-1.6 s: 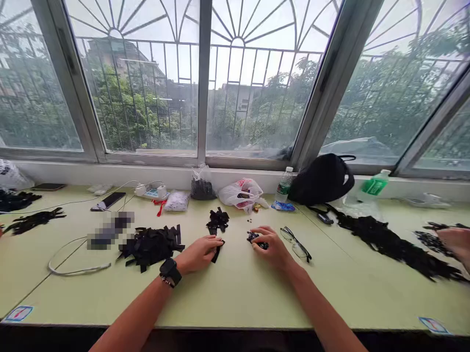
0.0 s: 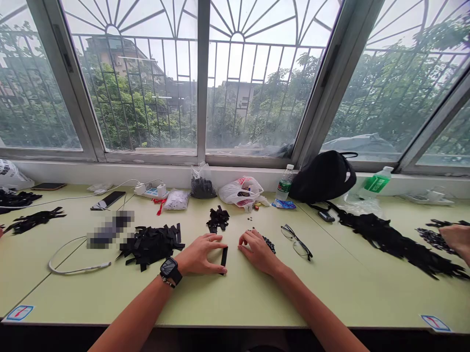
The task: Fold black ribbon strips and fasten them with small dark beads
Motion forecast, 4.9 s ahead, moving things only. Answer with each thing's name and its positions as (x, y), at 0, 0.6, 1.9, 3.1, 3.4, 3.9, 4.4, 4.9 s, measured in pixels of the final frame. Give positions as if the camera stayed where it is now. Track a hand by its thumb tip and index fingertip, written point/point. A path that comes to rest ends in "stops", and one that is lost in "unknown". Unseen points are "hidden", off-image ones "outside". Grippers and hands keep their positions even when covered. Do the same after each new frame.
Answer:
black ribbon strip: (224, 258) (225, 259) (224, 261) (225, 259) (225, 259) (225, 258) (229, 246) (226, 249)
left hand: (227, 277)/(229, 248) (228, 278)/(231, 247) (226, 278)/(229, 249) (224, 273)/(229, 247) (224, 273)/(229, 248) (225, 268)/(230, 250) (224, 250)/(228, 241) (230, 254)/(228, 252)
right hand: (241, 246)/(242, 248) (231, 248)/(230, 253) (230, 259)/(229, 266) (227, 266)/(229, 268) (224, 270)/(228, 269) (234, 260)/(228, 258) (230, 251)/(228, 246) (231, 252)/(230, 246)

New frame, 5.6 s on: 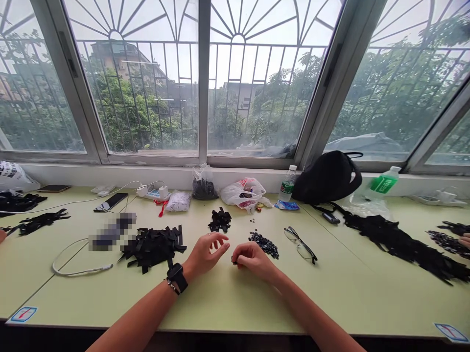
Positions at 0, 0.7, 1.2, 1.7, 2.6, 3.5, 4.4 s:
black ribbon strip: (234, 259) (235, 221) stops
black ribbon strip: hidden hidden hidden (222, 242) (229, 246) (232, 256) (226, 245)
left hand: (228, 245)/(230, 243) (198, 236)/(188, 229) (197, 234)/(186, 224) (225, 246)/(225, 239) (225, 242)/(224, 241) (235, 263)/(232, 255) (228, 245)/(228, 249)
right hand: (233, 259)/(230, 261) (231, 259)/(225, 249) (231, 260)/(225, 252) (232, 254)/(227, 239) (235, 244)/(238, 253) (229, 251)/(231, 261) (251, 241)/(246, 242)

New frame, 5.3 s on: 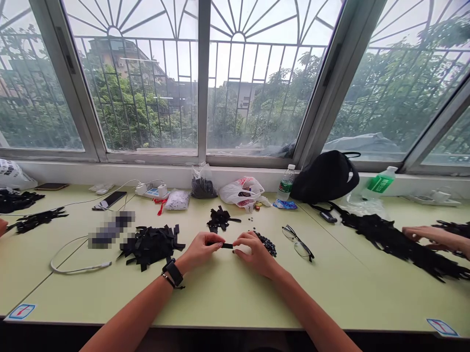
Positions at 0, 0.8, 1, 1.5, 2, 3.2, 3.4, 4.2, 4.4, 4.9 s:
black ribbon strip: (225, 245) (228, 245) (228, 243) (228, 246) (231, 249) (234, 252) stops
left hand: (225, 246)/(227, 245) (228, 247)/(228, 246) (227, 244)/(228, 244) (228, 245)/(227, 245) (224, 249)/(230, 249) (229, 259)/(235, 259) (229, 259)/(234, 263) unknown
right hand: (236, 250)/(234, 250) (236, 242)/(238, 248) (234, 245)/(232, 243) (234, 245)/(232, 247) (241, 247)/(236, 251) (243, 245)/(239, 244) (248, 240)/(245, 241) (251, 240)/(248, 244) stops

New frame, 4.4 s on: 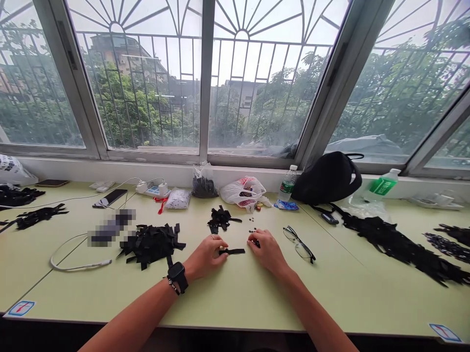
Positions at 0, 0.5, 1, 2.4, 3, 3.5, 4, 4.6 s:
left hand: (227, 256)/(232, 251) (226, 254)/(228, 255) (225, 251)/(226, 253) (228, 252)/(230, 252) (231, 247)/(230, 249) (228, 244)/(228, 246) (222, 247)/(225, 248) (221, 249)/(225, 251)
right hand: (251, 241)/(249, 245) (249, 243)/(249, 246) (248, 245)/(248, 248) (245, 243)/(240, 246) (235, 244)/(230, 243) (235, 244)/(237, 250) stops

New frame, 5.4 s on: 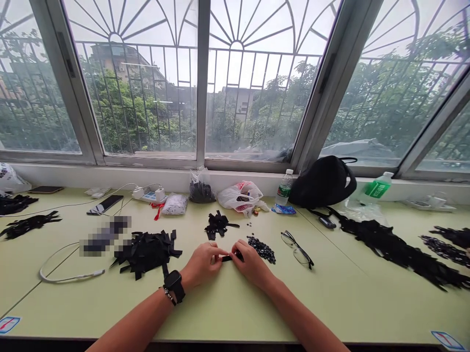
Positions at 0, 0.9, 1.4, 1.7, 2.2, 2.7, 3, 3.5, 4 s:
left hand: (220, 260)/(231, 258) (221, 261)/(226, 258) (222, 257)/(227, 258) (222, 254)/(226, 254) (221, 255)/(224, 257) (220, 257)/(223, 258) (218, 259)/(226, 257) (219, 265)/(232, 256) (227, 269)/(233, 257)
right hand: (234, 253)/(234, 258) (237, 251)/(229, 252) (239, 255)/(231, 259) (237, 254)/(229, 254) (233, 261)/(224, 260) (232, 260)/(225, 264) (232, 260)/(225, 264) (238, 251)/(230, 251) (237, 251)/(233, 252)

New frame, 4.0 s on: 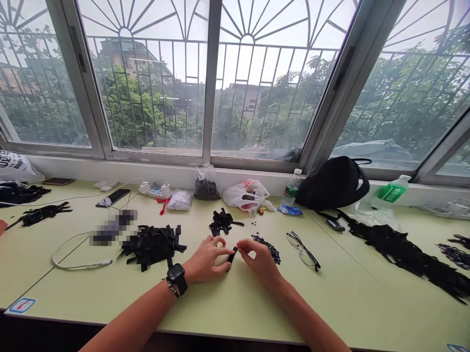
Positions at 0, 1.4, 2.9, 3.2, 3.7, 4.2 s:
left hand: (230, 267)/(236, 255) (233, 272)/(237, 255) (229, 262)/(230, 261) (227, 251)/(225, 258) (235, 259)/(235, 257) (231, 251)/(226, 265)
right hand: (240, 249)/(237, 251) (239, 263)/(232, 268) (238, 264)/(231, 263) (237, 257)/(234, 255) (235, 256)/(238, 253) (236, 259)/(235, 259)

